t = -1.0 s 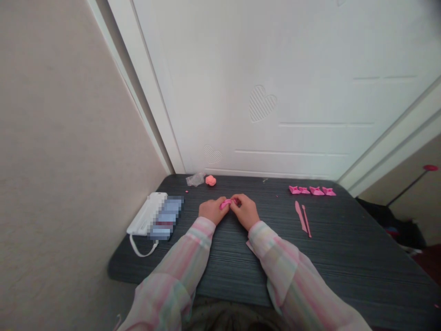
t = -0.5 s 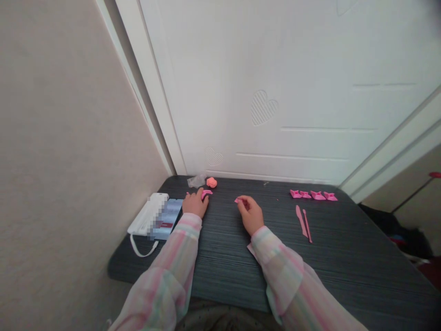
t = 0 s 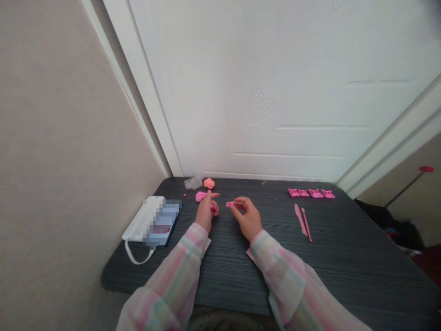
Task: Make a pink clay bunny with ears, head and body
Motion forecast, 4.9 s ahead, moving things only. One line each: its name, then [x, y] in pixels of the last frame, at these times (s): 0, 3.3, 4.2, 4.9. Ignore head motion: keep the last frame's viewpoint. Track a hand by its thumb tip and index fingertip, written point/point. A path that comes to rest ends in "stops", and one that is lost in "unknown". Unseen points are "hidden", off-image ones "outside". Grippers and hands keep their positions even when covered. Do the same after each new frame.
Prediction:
left hand: [209, 191]/[218, 194] [224, 201]/[235, 191] unknown
right hand: [232, 206]/[231, 202] [221, 209]/[224, 189] [221, 212]/[224, 191] [219, 224]/[219, 201]

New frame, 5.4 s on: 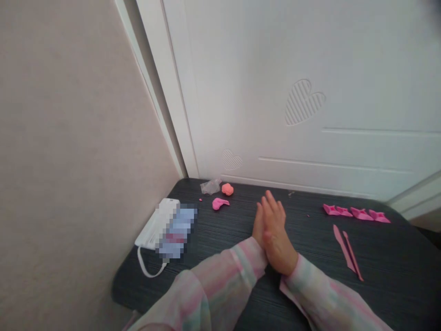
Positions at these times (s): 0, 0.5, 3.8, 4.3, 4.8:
small pink clay piece: hidden [283, 225] [278, 209] stops
right hand: [267, 227]/[265, 197] [292, 205]/[285, 181] [285, 190]/[282, 161] [283, 189]/[282, 162] [276, 186]/[273, 164]

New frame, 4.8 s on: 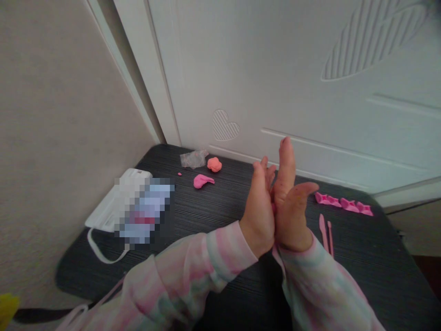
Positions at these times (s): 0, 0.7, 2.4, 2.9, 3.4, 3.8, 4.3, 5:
small pink clay piece: [274, 208] [274, 210] [275, 207] [278, 211] [281, 215] [283, 217] [286, 219] [259, 187]
left hand: [255, 165]/[268, 157] [265, 169]/[303, 173] [250, 163]/[296, 158] [264, 173]/[301, 156] [263, 167]/[307, 156] [260, 183]/[300, 170] [265, 174]/[320, 164] [224, 131]/[271, 119]
right hand: [285, 177]/[287, 141] [336, 176]/[284, 147] unknown

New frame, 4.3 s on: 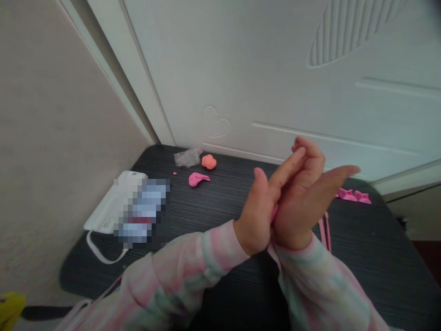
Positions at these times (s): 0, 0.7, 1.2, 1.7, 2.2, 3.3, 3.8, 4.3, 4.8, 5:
small pink clay piece: [275, 212] [245, 181] [248, 213] [249, 210] [250, 212] [252, 205] [252, 206] [252, 203] [259, 201] [259, 204]
left hand: [252, 168]/[307, 155] [207, 127]/[256, 112] [255, 187]/[258, 185] [246, 208]/[247, 207] [247, 212]/[249, 208] [255, 207]/[254, 206] [255, 208]/[254, 208] [254, 208]/[253, 205] [239, 198]/[239, 184] [205, 183]/[204, 168]
right hand: [348, 172]/[299, 140] [245, 186]/[246, 176] [248, 213]/[247, 212] [250, 217]/[247, 207] [253, 216]/[248, 206] [253, 210]/[251, 207] [251, 211]/[250, 211] [255, 210]/[251, 209] [259, 207]/[260, 205] [260, 206]/[259, 201]

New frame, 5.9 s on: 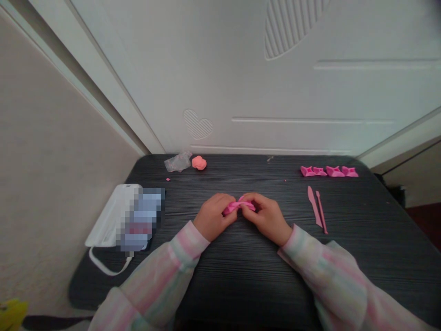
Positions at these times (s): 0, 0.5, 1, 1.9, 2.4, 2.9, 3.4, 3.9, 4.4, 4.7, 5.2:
large pink clay lump: [230, 209] [201, 188] [231, 209] [195, 187] [190, 186] [185, 186] stops
small pink clay piece: [249, 206] [253, 194] [249, 209] [252, 199] [264, 204] [255, 193] [244, 178] [232, 161] [239, 166] [229, 167] [232, 171]
left hand: [235, 209]/[237, 206] [208, 189]/[205, 182] [235, 210]/[239, 207] [194, 188]/[198, 180] [198, 182]/[195, 171] [229, 141]/[261, 136] [229, 144]/[250, 149] [227, 131]/[254, 131] [225, 129]/[252, 128] [215, 128]/[248, 126] [223, 122]/[259, 122]
right hand: [242, 207]/[239, 205] [256, 193]/[255, 183] [239, 208]/[236, 208] [253, 196]/[249, 197] [260, 186]/[262, 183] [240, 172]/[232, 145] [291, 155]/[283, 119] [244, 168]/[233, 162] [237, 173]/[230, 159] [232, 173]/[221, 167] [234, 175]/[232, 170]

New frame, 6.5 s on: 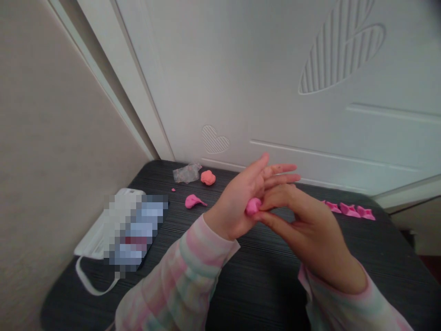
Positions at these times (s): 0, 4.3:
small pink clay piece: [253, 207] [308, 242]
left hand: [265, 157]/[300, 170] [294, 189]/[296, 169]

